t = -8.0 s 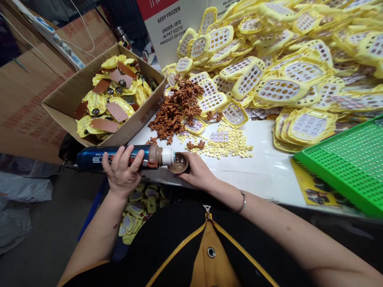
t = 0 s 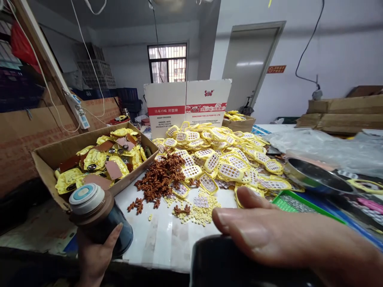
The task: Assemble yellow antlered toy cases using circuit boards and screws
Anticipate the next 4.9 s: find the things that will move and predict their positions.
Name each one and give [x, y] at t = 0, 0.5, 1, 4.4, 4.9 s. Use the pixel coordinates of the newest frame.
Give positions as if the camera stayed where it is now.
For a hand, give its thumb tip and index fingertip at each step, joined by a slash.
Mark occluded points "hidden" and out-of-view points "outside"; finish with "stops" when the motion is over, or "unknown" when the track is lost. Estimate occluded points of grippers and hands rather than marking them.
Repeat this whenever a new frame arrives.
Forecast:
blue thermos bottle: hidden [103, 218] [104, 217] hidden [27, 181]
blue and brown thermos cup lid: hidden hidden [174, 214] hidden [14, 165]

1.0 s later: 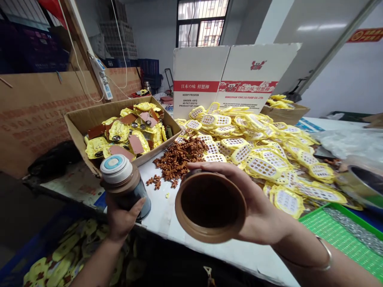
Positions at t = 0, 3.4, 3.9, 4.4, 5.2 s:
blue thermos bottle: [127, 187] hidden [49, 142] stops
blue and brown thermos cup lid: [211, 204] hidden [35, 125] stops
yellow toy case with wired parts: hidden hidden hidden [148, 107] [173, 133]

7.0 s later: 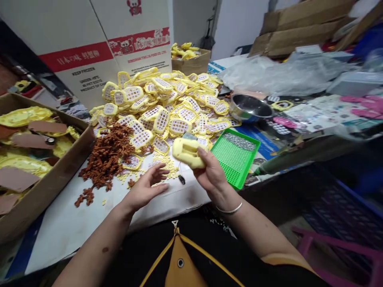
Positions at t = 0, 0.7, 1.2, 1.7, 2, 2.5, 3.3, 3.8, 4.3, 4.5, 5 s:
yellow toy case with wired parts: [190, 153] [304, 110] hidden hidden hidden hidden hidden hidden hidden hidden hidden
yellow toy case with wired parts: hidden hidden hidden [30, 125] [33, 125] outside [80, 179] [91, 182] [120, 195] [125, 192] [126, 185]
brown and green circuit board: hidden hidden hidden hidden hidden [35, 147] [117, 179] [121, 185] [142, 217] [146, 213] [143, 199]
left hand: [169, 185]/[167, 167] [150, 185]/[150, 176] [65, 181]/[68, 174] [33, 134]/[17, 114] [37, 133]/[23, 119] outside [72, 184]/[80, 165] [90, 189]/[87, 169] [118, 203]/[130, 180] [124, 200]/[133, 176] [105, 179]/[135, 172]
right hand: [199, 146]/[196, 144] [295, 115]/[310, 107] unknown

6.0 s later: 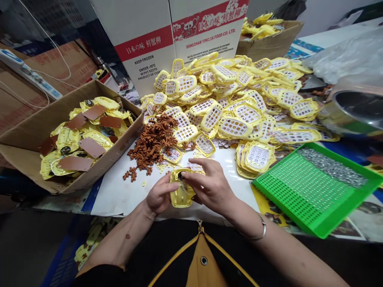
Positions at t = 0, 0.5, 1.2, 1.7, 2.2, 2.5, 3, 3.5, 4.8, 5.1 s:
yellow toy case with wired parts: [181, 188] [175, 184] [183, 198] [183, 197] [185, 196] [188, 197] [184, 194] [188, 196] [186, 192] [183, 193]
brown and green circuit board: [197, 198] [198, 194] [201, 171] [200, 178] [201, 174] [198, 178] [190, 193] [205, 176] [189, 193] [187, 196]
left hand: [181, 182]/[187, 173] [181, 169]/[179, 170] [195, 188]/[190, 183] [193, 188]/[190, 182] [192, 185]/[190, 182] [191, 186]/[192, 184] [190, 184]/[191, 180] [193, 188]/[193, 185] [190, 185]/[191, 179] [179, 192]/[187, 178]
right hand: [188, 179]/[182, 175] [200, 201]/[188, 180] [194, 170]/[200, 153] [205, 177]/[208, 176] [202, 173]/[205, 170] [203, 181]/[202, 181] [196, 201]/[195, 206] [206, 178]/[211, 166] [193, 200]/[193, 203] [192, 204]/[192, 206]

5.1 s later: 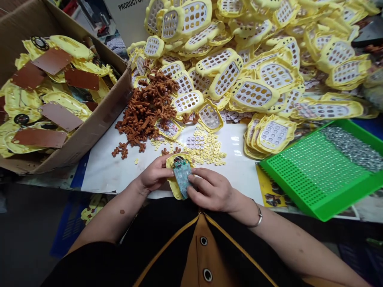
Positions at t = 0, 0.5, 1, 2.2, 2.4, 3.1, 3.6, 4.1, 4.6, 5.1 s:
yellow toy case with wired parts: [179, 176] [176, 171] [184, 168] [199, 173] [199, 173] [203, 173] [268, 194] [275, 197] stops
brown and green circuit board: [184, 179] [178, 174] [188, 171] [199, 174] [199, 174] [202, 174] [268, 194] [274, 198] stops
left hand: [175, 175]/[184, 158] [185, 165]/[183, 157] [195, 172]/[190, 154] [212, 174]/[203, 160] [213, 174]/[203, 159] [217, 177]/[206, 161] [287, 206]/[277, 188] [302, 211]/[278, 190] [303, 212]/[278, 191] [301, 213]/[279, 191]
right hand: [189, 187]/[189, 190] [188, 183]/[181, 178] [182, 184]/[184, 156] [203, 177]/[200, 161] [204, 177]/[200, 161] unknown

